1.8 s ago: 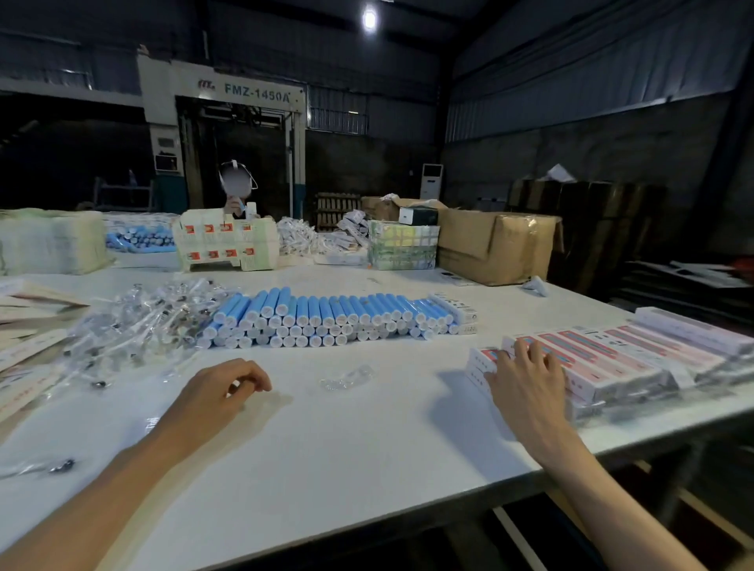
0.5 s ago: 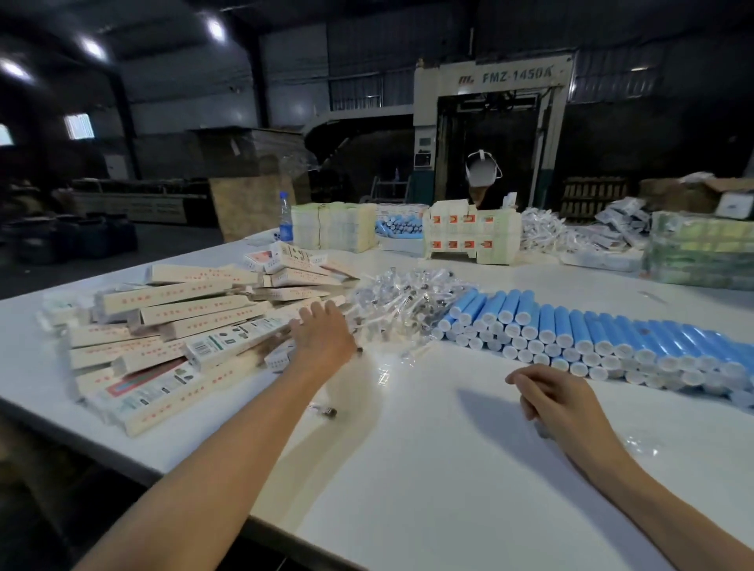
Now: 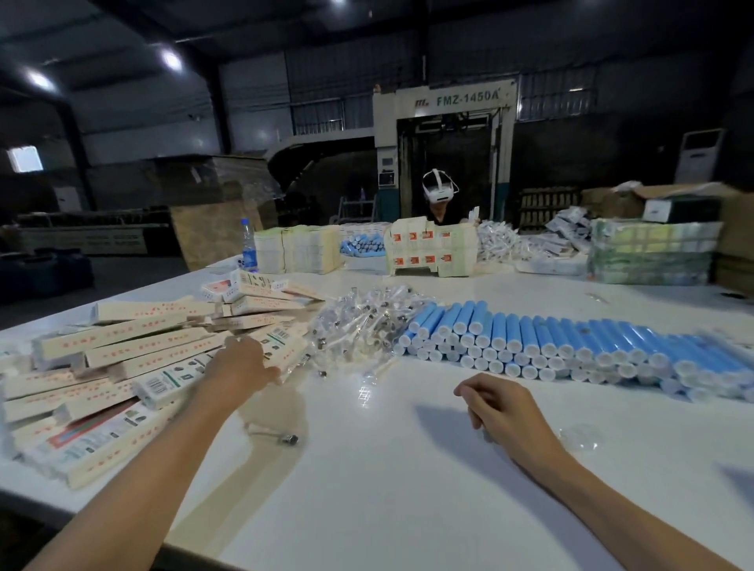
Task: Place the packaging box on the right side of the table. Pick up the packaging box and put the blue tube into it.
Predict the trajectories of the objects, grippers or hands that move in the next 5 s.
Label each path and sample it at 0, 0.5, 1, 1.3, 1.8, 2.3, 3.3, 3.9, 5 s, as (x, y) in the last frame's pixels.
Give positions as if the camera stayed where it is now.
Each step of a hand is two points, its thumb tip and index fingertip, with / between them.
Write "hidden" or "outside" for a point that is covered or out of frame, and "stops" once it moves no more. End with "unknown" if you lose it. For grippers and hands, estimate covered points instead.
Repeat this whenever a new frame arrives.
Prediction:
white and red packaging box: (276, 347) (381, 341) (390, 354) (393, 358) (394, 362) (402, 379) (338, 360) (357, 353) (400, 374)
blue tube: hidden hidden (475, 314) (476, 317) (479, 274) (433, 274) hidden hidden hidden
clear-wrapped brush head: hidden hidden hidden hidden hidden hidden (376, 311) (390, 300) hidden
left hand: (276, 374)/(247, 350) (415, 356)/(401, 344) (402, 355)/(406, 346) (409, 356)/(412, 349) (420, 366)/(409, 346) (432, 371)/(421, 350) (350, 349)/(347, 354) (376, 346)/(372, 342) (423, 368)/(419, 347)
right hand: (464, 390)/(457, 401) (475, 369)/(466, 377) (475, 307)/(484, 306) (478, 313)/(484, 311) (481, 265)/(469, 273) (426, 278)/(441, 224) (391, 334)/(373, 313) (389, 312)/(390, 309) (425, 334)/(434, 301)

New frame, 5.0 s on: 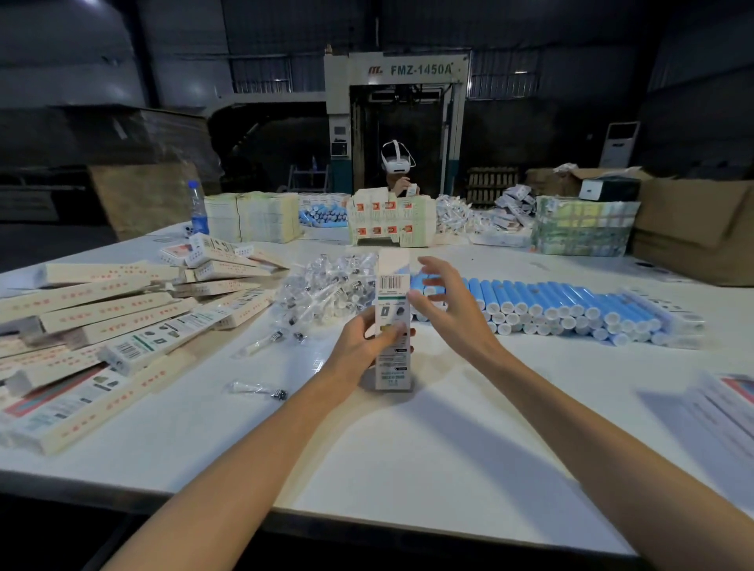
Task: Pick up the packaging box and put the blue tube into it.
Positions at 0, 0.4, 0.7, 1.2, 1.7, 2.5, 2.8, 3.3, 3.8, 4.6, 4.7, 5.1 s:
white and red packaging box: (392, 324) (410, 327) (427, 321) (426, 329) (427, 331) (426, 331) (426, 331) (426, 333) (425, 332) (428, 333) (437, 335) (612, 344)
left hand: (405, 322)/(399, 305) (424, 323)/(397, 269) (443, 319)/(414, 255) (442, 321)/(417, 261) (439, 324)/(421, 272) (443, 326)/(421, 270) (442, 325)/(420, 268) (447, 326)/(415, 264) (441, 325)/(416, 273) (432, 322)/(402, 283) (438, 332)/(409, 283) (436, 370)/(453, 370)
right hand: (409, 290)/(415, 261) (425, 301)/(432, 261) (441, 301)/(443, 257) (440, 304)/(445, 264) (438, 297)/(441, 274) (441, 261)/(440, 261) (439, 268)/(437, 267) (436, 274)/(427, 270) (440, 292)/(432, 271) (442, 316)/(417, 320) (444, 322)/(423, 326) (610, 351)/(631, 345)

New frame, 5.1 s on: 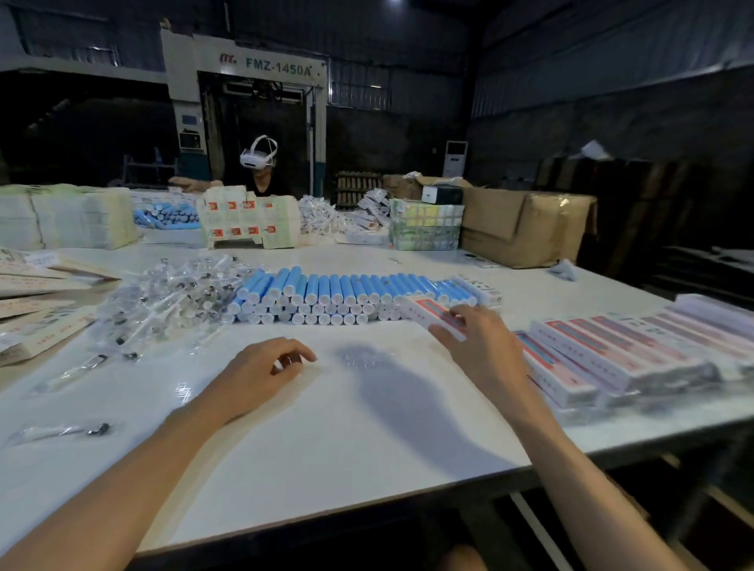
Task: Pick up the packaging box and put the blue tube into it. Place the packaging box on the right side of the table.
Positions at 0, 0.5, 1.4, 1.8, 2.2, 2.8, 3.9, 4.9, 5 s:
white and red packaging box: (438, 319) (534, 347) hidden hidden hidden (507, 326) stops
white and red packaging box: (45, 333) (45, 333) (45, 333) (49, 305) (72, 295) (160, 258) (257, 318) stops
blue tube: hidden hidden hidden hidden hidden hidden (287, 288) (288, 241) (279, 250)
left hand: (296, 366)/(312, 363) (296, 369)/(308, 371) (227, 335)/(236, 324) (72, 305)/(36, 303) (79, 329)/(32, 315) (182, 293)/(150, 272) (267, 327)/(257, 313) (280, 322)/(272, 308) (275, 322)/(269, 310)
right hand: (435, 325)/(451, 318) (534, 346)/(556, 334) (287, 339)/(279, 341) (280, 343)/(272, 344) (281, 342)/(271, 342) (281, 341)/(269, 341) (289, 281)/(307, 260) (279, 242)/(291, 202) (272, 258)/(280, 228)

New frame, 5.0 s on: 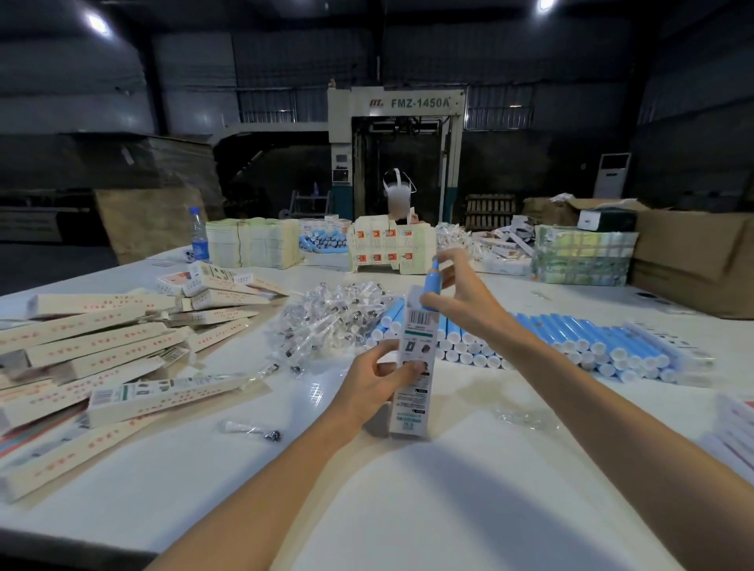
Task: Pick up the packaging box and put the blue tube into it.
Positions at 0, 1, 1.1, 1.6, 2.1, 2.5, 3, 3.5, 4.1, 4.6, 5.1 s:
white and red packaging box: (415, 364) (319, 337) (321, 336) (378, 341) (415, 367) (415, 363) (429, 363) (441, 367) (456, 393) stops
left hand: (423, 361)/(416, 346) (317, 336)/(316, 329) (319, 335)/(317, 327) (380, 337)/(378, 328) (421, 357)/(409, 344) (421, 355)/(411, 344) (433, 361)/(400, 300) (449, 361)/(440, 306) (465, 382)/(447, 326) stops
right hand: (424, 295)/(433, 264) (328, 340)/(321, 327) (328, 334)/(324, 323) (419, 283)/(431, 271) (415, 273)/(428, 261) (425, 295)/(415, 297) (434, 345)/(440, 306) (448, 342)/(454, 318) (473, 320)/(473, 318) (479, 308)/(471, 319) (470, 326)/(469, 328)

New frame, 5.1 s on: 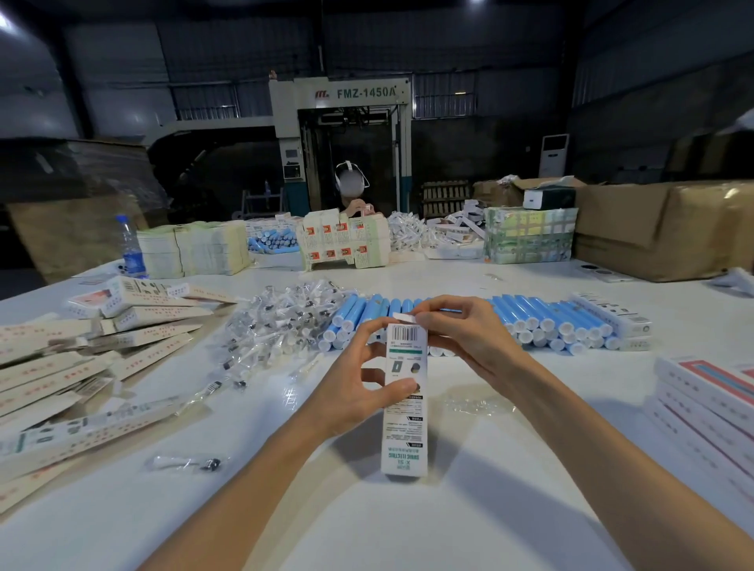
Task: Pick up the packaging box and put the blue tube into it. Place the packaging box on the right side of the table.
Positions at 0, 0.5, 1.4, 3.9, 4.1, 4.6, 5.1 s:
white and red packaging box: (405, 397) (407, 397) (382, 366) (705, 396) stops
left hand: (417, 379)/(393, 320) (418, 380)/(393, 312) (384, 355)/(347, 313) unknown
right hand: (417, 318)/(415, 321) (420, 320)/(411, 321) (388, 338)/(366, 346) unknown

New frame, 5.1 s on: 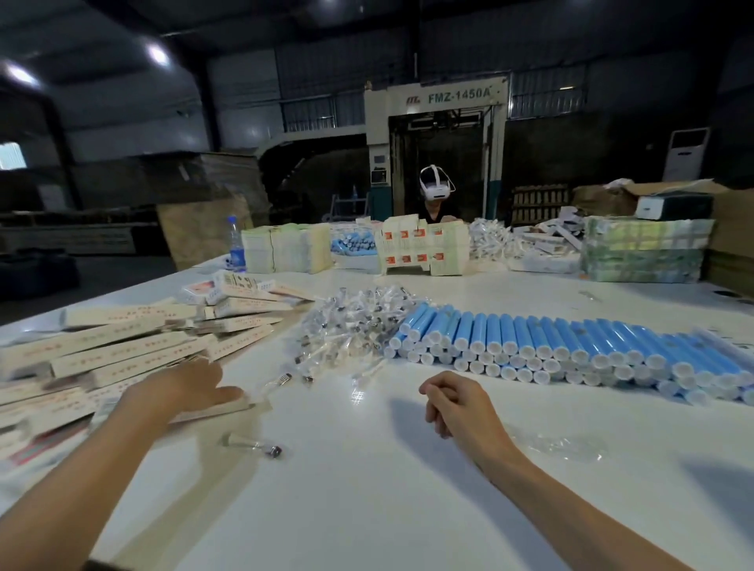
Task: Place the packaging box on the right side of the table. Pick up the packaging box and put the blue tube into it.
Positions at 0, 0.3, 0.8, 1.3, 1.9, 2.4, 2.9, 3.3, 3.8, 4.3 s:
white and red packaging box: (177, 406) (191, 411) (313, 369) (393, 372) (364, 370) (382, 375) (397, 387) (373, 377) (274, 384) (249, 383)
blue tube: hidden hidden hidden hidden (437, 321) (475, 266) (444, 283) hidden hidden hidden
left hand: (240, 384)/(212, 375) (245, 403)/(229, 384) (328, 294)/(348, 320) (409, 340)/(405, 340) (402, 345)/(380, 338) (419, 346)/(418, 336) (433, 350)/(433, 343) (400, 343)/(396, 336) (294, 349)/(292, 348) (265, 353)/(263, 350)
right hand: (431, 391)/(421, 398) (426, 394)/(418, 403) (431, 393)/(421, 399) (463, 363)/(453, 358) (438, 317)/(453, 309) (463, 268)/(511, 230) (429, 306)/(444, 254) (440, 310)/(429, 304) (390, 369)/(362, 350) (309, 369)/(309, 361)

